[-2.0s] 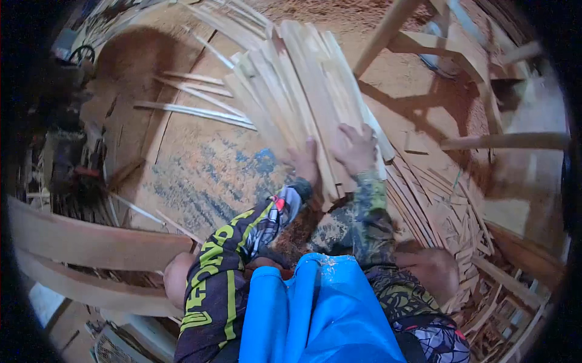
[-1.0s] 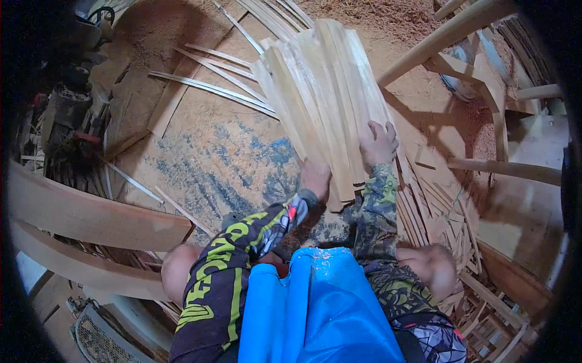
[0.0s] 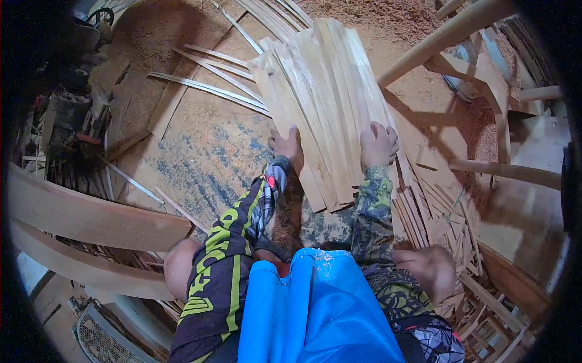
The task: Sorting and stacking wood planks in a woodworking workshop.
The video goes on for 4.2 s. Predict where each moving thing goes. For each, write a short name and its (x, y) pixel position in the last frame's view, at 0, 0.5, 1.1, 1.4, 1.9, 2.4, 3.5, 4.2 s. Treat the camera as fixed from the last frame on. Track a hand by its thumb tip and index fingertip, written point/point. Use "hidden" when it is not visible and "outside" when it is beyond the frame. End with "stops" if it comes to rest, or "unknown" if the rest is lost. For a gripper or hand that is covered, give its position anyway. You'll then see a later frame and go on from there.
bundle of pale wood planks: (322, 109) (331, 99) (331, 99) (331, 99) (331, 99) (331, 99) hidden hidden
left hand: (295, 126)/(268, 132) (267, 173)/(255, 161) (198, 358)/(193, 335) (143, 339)/(144, 323) unknown
right hand: (364, 135)/(374, 124) (349, 183)/(353, 165) outside/(411, 358) unknown

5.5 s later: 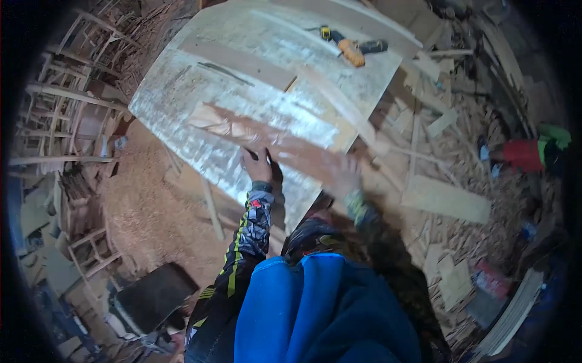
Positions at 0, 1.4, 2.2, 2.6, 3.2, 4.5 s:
thick reddish-brown wood plank: (271, 145) (313, 120) (298, 114) (289, 109) (280, 104) (266, 96)
left hand: (261, 147)/(246, 144) (286, 113)/(265, 109) (271, 103)/(248, 107) (264, 100)/(242, 105) (252, 95)/(233, 99) (235, 88)/(219, 91)
right hand: (327, 184)/(326, 153) (360, 176)/(363, 161) (346, 170)/(346, 155) (338, 163)/(337, 148) (329, 151)/(325, 136) (314, 136)/(308, 125)

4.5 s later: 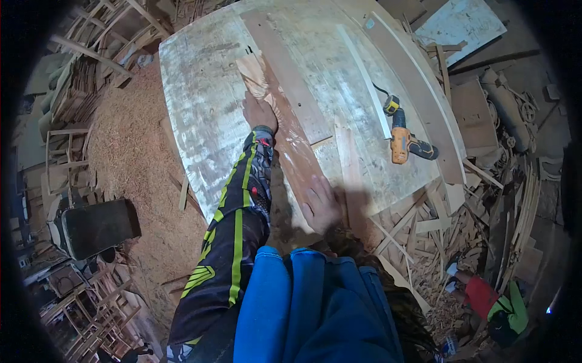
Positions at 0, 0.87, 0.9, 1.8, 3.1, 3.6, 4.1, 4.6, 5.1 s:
thick reddish-brown wood plank: (286, 134) (277, 118) (282, 115) (267, 94) (264, 93) (257, 89) (253, 82) (247, 74) (243, 64)
pale curved wooden push stick: (351, 181) (351, 181) (351, 181) (351, 181) (343, 173) (334, 172) (325, 171) (318, 161) (310, 148)
left hand: (264, 102)/(247, 92) (254, 87)/(249, 82) (257, 86)/(250, 81) (288, 168)/(280, 135) (279, 146)/(266, 108) (273, 140)/(259, 105) (272, 133)/(257, 98) (269, 126)/(256, 88) (264, 116)/(251, 78)
right hand: (305, 205)/(307, 190) (309, 173)/(303, 164) (310, 171)/(304, 162) (290, 139)/(291, 123) (370, 250)/(375, 226) (369, 238)/(370, 218) (359, 235)/(359, 215) (353, 224)/(353, 204) (345, 208)/(342, 188)

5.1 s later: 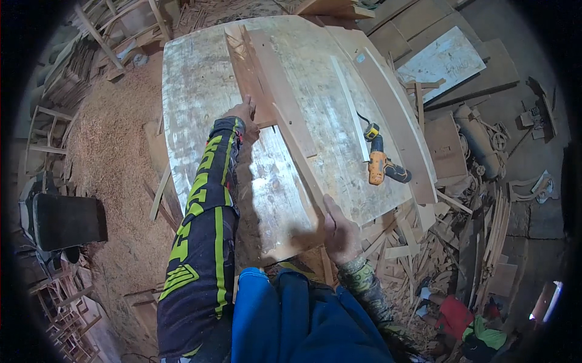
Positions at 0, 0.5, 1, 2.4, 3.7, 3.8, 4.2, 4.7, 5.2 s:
thick reddish-brown wood plank: (250, 76) (246, 65) (224, 61) (224, 151) (324, 170) (331, 156) stops
pale curved wooden push stick: (300, 162) (294, 141) (304, 41) (357, 199) (360, 225) (364, 230) (357, 183) (346, 152) (346, 152)
left hand: (256, 131)/(249, 93) (250, 116)/(248, 92) (218, 100)/(216, 84) (240, 194)/(222, 182) (351, 217)/(331, 197) (354, 203)/(336, 183) (335, 228)/(331, 214) outside/(418, 346) (409, 249)/(409, 235)
right hand: (331, 216)/(329, 198) (323, 193)/(322, 175) (325, 81)/(328, 70) (369, 249)/(371, 236) (369, 283)/(372, 270) (370, 283)/(373, 271) (377, 247)/(378, 235) (338, 275)/(338, 269) (378, 299)/(381, 293)

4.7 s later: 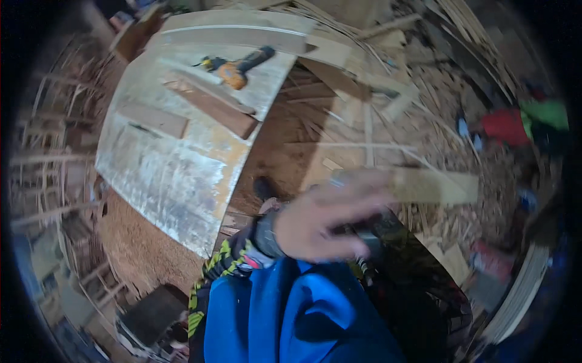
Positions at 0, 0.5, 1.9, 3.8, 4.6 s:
left hand: (364, 255)/(388, 201) (327, 93)/(321, 83) (376, 28)/(392, 43) (389, 56)/(383, 65) (453, 152)/(451, 155)
right hand: (322, 174)/(322, 168) (387, 165)/(388, 157) (428, 6)/(425, 7) unknown

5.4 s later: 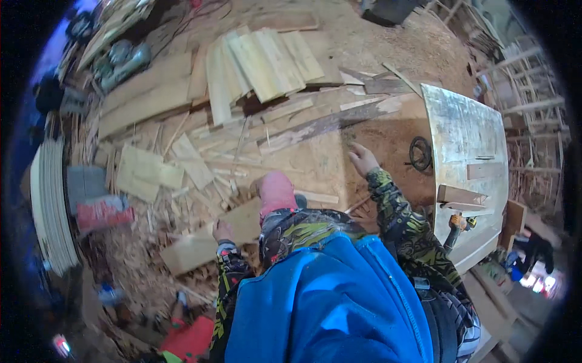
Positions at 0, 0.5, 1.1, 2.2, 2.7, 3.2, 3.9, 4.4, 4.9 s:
left hand: (221, 219)/(221, 216) (263, 95)/(268, 101) (315, 82)/(316, 79) (397, 13)/(395, 14) (409, 34)/(408, 36) (461, 55)/(461, 56) (473, 75)/(472, 76) (476, 79)/(473, 79) (476, 88)/(474, 88)
right hand: (347, 154)/(349, 145) (349, 177)/(351, 179) (414, 71)/(407, 75) (430, 93)/(433, 106) (426, 91)/(426, 103) (474, 78)/(473, 84) (487, 101)/(485, 106) (479, 96)/(476, 96) (469, 125)/(467, 125)

